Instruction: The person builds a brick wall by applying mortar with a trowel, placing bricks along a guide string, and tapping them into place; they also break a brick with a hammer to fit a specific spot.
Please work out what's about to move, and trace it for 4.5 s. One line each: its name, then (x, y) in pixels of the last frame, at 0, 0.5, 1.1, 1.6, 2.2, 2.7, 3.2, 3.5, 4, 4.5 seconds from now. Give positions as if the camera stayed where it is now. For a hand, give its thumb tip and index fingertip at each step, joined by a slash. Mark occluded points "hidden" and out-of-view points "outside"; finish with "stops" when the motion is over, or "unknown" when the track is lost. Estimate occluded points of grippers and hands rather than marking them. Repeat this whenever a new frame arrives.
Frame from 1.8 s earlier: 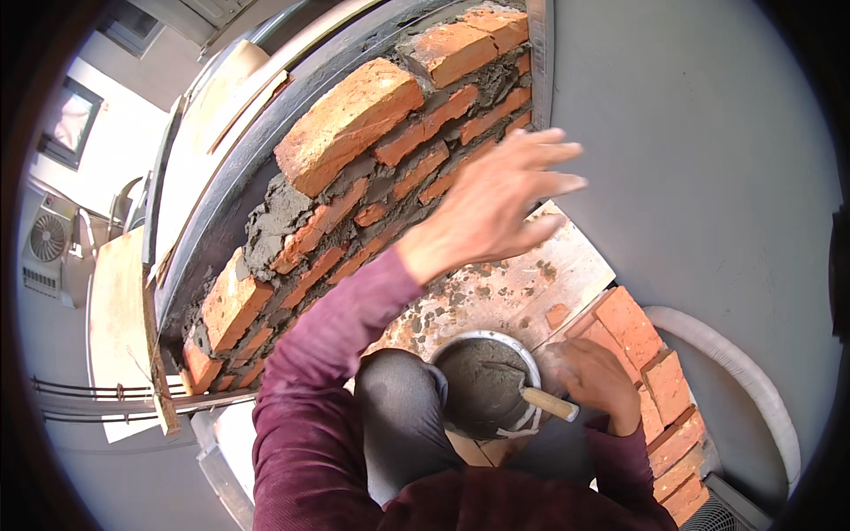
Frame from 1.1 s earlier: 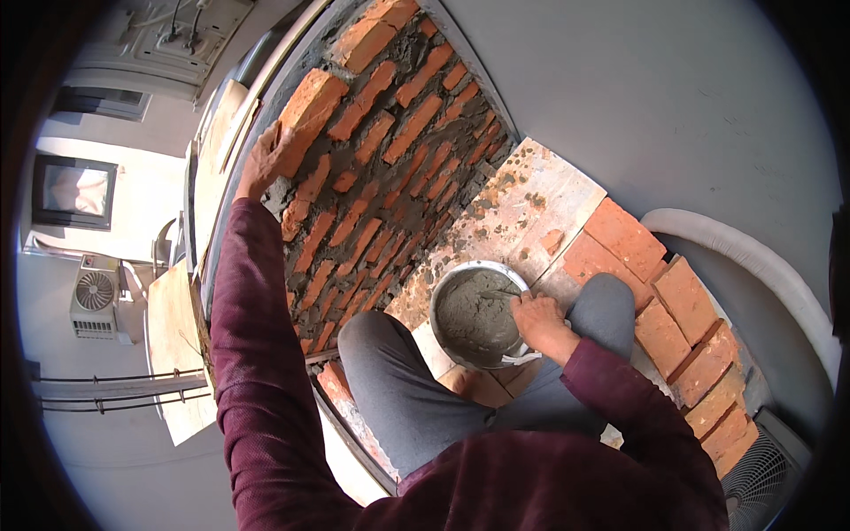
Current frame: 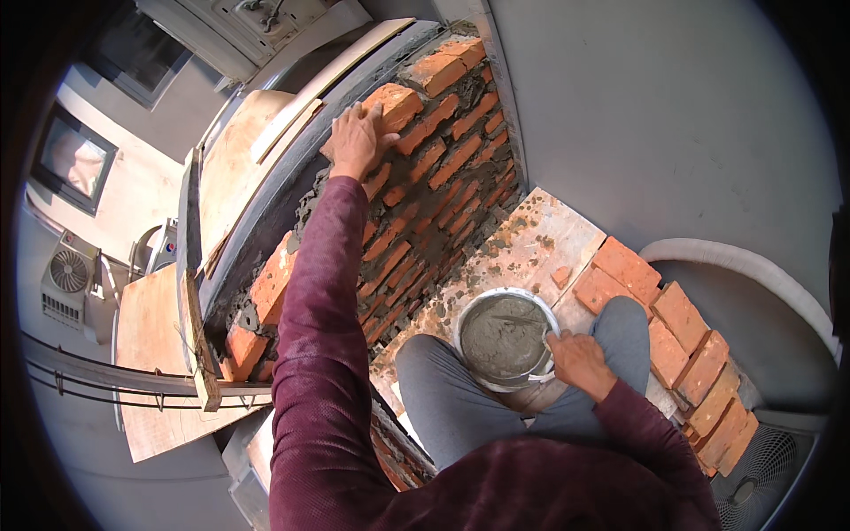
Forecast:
steel trowel with wooden handle: (529, 321) (529, 318) (549, 310) (531, 334) (509, 355) (488, 312) (320, 203) (321, 192) (345, 238) (413, 231)
left hand: (399, 138)/(379, 104) (471, 294)/(456, 299) (468, 300)/(463, 308) (445, 285)/(455, 306) (435, 283)/(472, 308) (386, 317)/(408, 302) (501, 334)/(510, 337) (506, 333)/(511, 334) (492, 328)/(494, 329) (446, 300)/(442, 305)
right hand: (560, 357)/(561, 344) (560, 347)/(561, 337) (573, 338)/(579, 323) (548, 357)/(552, 342) (526, 380)/(526, 372) (544, 344)/(536, 331) (361, 193)/(334, 192) (387, 206)/(369, 188) (394, 256)/(395, 233) (471, 246)/(479, 223)

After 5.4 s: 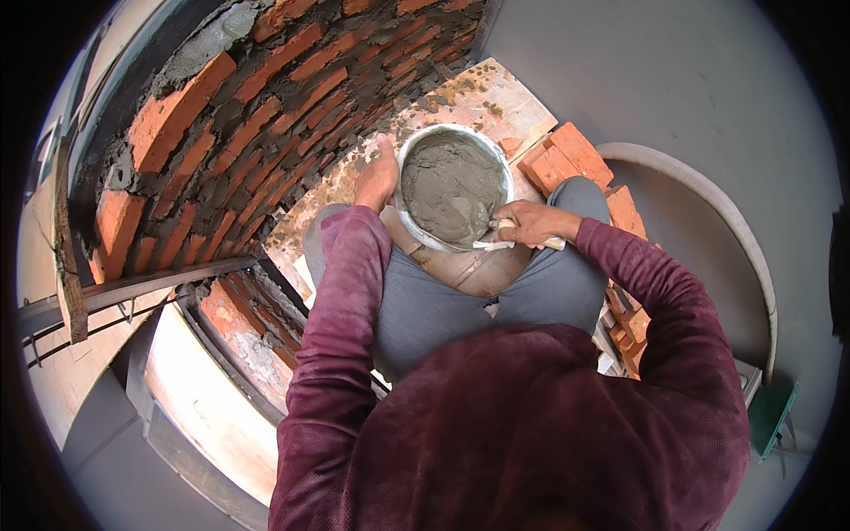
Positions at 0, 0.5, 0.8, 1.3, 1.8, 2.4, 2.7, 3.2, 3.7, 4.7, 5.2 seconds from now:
steel trowel with wooden handle: (473, 219) (492, 178) (300, 48) (188, 33) (247, 75) (240, 76) (272, 75) (486, 142) (451, 216) outside (342, 3)
left hand: (378, 135)/(394, 173) (389, 202)/(385, 203) (401, 182)/(391, 176) (416, 178)/(414, 173) (423, 181)/(424, 168) (423, 165)/(412, 152) (407, 161)/(398, 143) (357, 153)/(354, 144) (354, 126)/(383, 161) (319, 140)/(359, 139) (330, 141)/(360, 141)
right hand: (502, 237)/(499, 224) (535, 193)/(534, 192) (371, 44)/(376, 43) (244, 41)/(241, 21) (283, 84)/(291, 64) (279, 93)/(305, 84) (294, 105)/(316, 91) (544, 165)/(549, 157) (488, 227)/(486, 219) outside (391, 34)/(401, 29)

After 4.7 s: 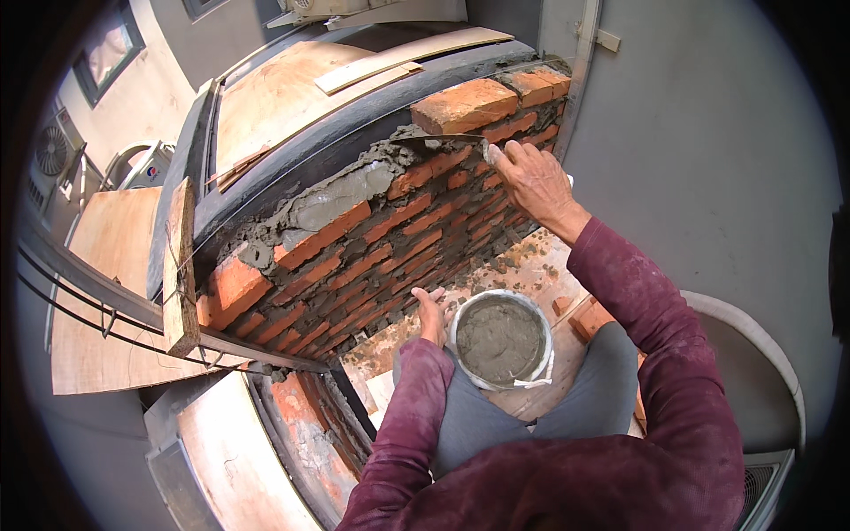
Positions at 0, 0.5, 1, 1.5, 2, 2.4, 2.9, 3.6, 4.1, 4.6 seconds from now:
steel trowel with wooden handle: (454, 138) (444, 177) (407, 201) (516, 334) (514, 357) (514, 357) (514, 357) (510, 349) (507, 347) (541, 329)
brick with dark purplish face: (672, 402) (672, 402) (672, 402) (672, 402) (673, 402) (672, 402) (640, 325) (374, 169) (371, 148) (380, 151)
left hand: (412, 286)/(441, 290) (421, 288)/(442, 292) (449, 330)/(459, 323) (424, 317)/(424, 303) (430, 320)/(430, 311) (494, 326)/(495, 321) (618, 347)/(588, 290) (362, 224)/(363, 151) (361, 188)/(361, 130) (372, 190)/(372, 135)
right hand: (505, 171)/(500, 152) (481, 215)/(487, 209) (427, 241)/(435, 246) (528, 368)/(530, 365) (654, 405)/(676, 413) (641, 399)/(676, 406) (636, 373)/(647, 333) (529, 389)/(520, 365) (541, 388)/(548, 376) (604, 349)/(600, 338)

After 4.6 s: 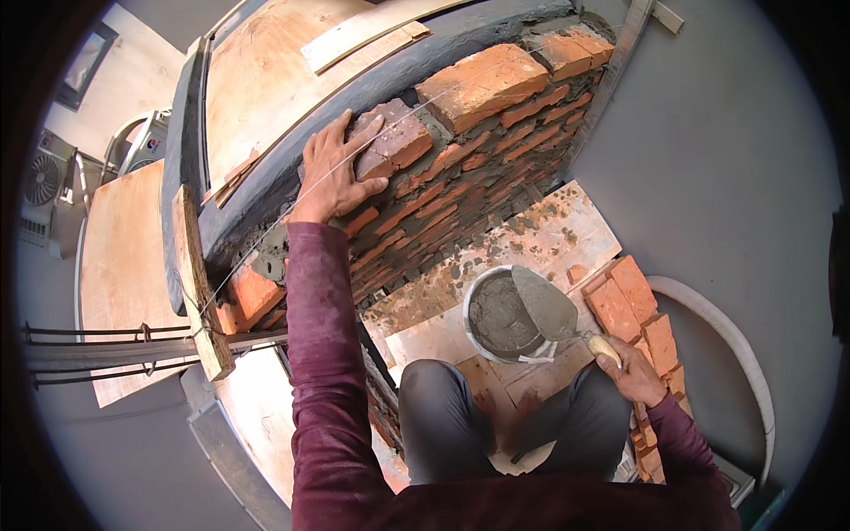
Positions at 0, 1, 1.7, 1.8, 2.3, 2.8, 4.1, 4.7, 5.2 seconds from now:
steel trowel with wooden handle: (552, 311) outside (510, 3) outside (499, 23) (470, 69) (612, 288) (541, 339) (528, 343)
brick with dark purplish face: (385, 141) (372, 160) (370, 161) (369, 162) (367, 163) (361, 170) (362, 162) stops
left hand: (380, 185)/(374, 123) (372, 219)/(342, 188) (381, 218)/(348, 189) (382, 218)/(349, 189) (386, 219)/(350, 189) (386, 220)/(352, 190) (446, 430)/(429, 391) (498, 510)/(483, 495) (496, 509)/(481, 491)
right hand: (601, 362)/(602, 346) (377, 42)/(385, 34) (375, 58)/(382, 46) (371, 55)/(377, 42) (369, 84)/(375, 70) (343, 108)/(356, 90) (633, 331)/(639, 322) (555, 335)/(556, 326) (535, 358)/(537, 344)

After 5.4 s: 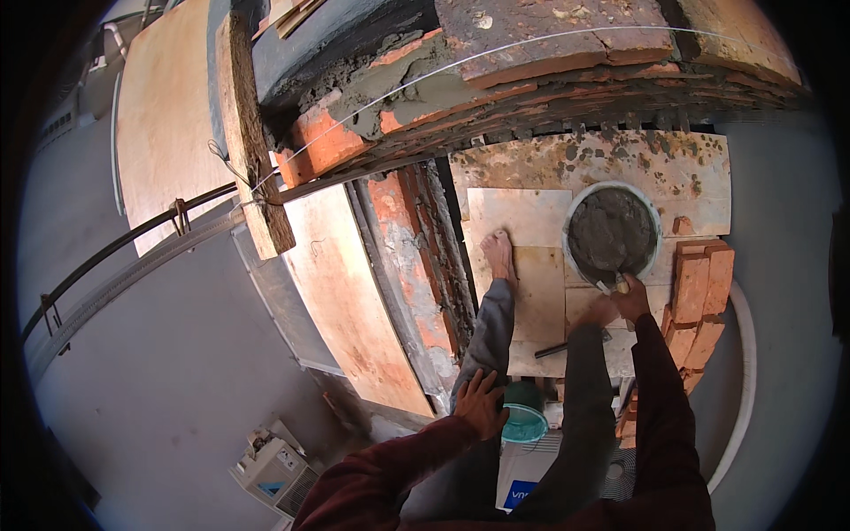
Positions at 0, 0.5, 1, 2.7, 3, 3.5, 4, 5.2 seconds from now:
steel trowel with wooden handle: (611, 255) (639, 313) (390, 18) (474, 159) (403, 187) (425, 129) (353, 152) (646, 244)
left hand: (508, 413)/(503, 389) (514, 388)/(506, 366) (511, 382)/(505, 362) (500, 382)/(492, 356) (496, 386)/(492, 363) (493, 379)/(491, 352) (493, 377)/(492, 361) (495, 403)/(494, 379)
right hand: (614, 293)/(617, 281) (666, 402)/(676, 380) (541, 27)/outside (456, 235)/(465, 228) (407, 240)/(422, 227) (425, 222)/(431, 211) (366, 211)/(373, 218) (659, 276)/(663, 276)

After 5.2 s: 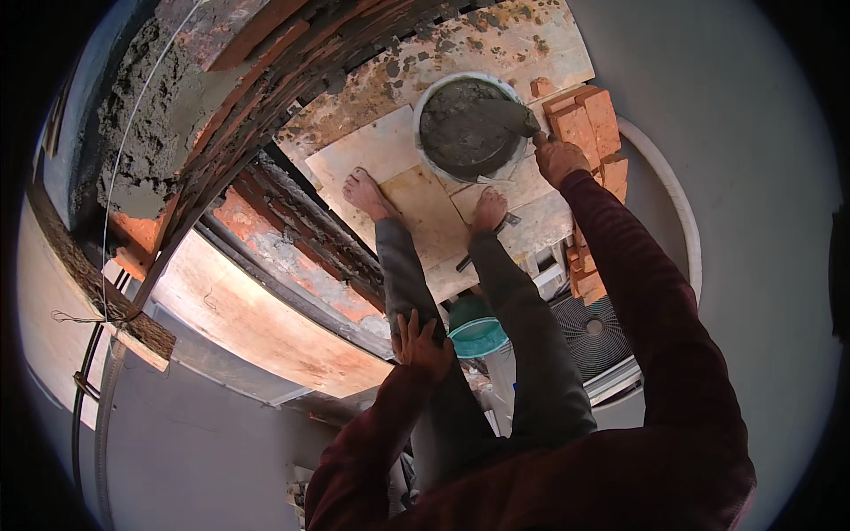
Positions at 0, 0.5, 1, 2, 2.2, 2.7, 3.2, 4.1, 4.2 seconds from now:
steel trowel with wooden handle: (511, 119) (465, 144) (506, 164) (134, 240) (255, 248) (203, 146) (510, 126) (470, 156) (487, 164)
left hand: (448, 340)/(433, 319) (454, 337)/(437, 320) (461, 328)/(441, 311) (442, 319)/(426, 299) (441, 324)/(425, 304) unknown
right hand: (540, 143)/(544, 141) (475, 176)/(479, 164) (542, 212)/(544, 196) (384, 522)/(265, 412) (375, 339)/(359, 271) (270, 249)/(278, 178) (541, 171)/(547, 159) (497, 195)/(495, 174) (526, 211)/(519, 199)

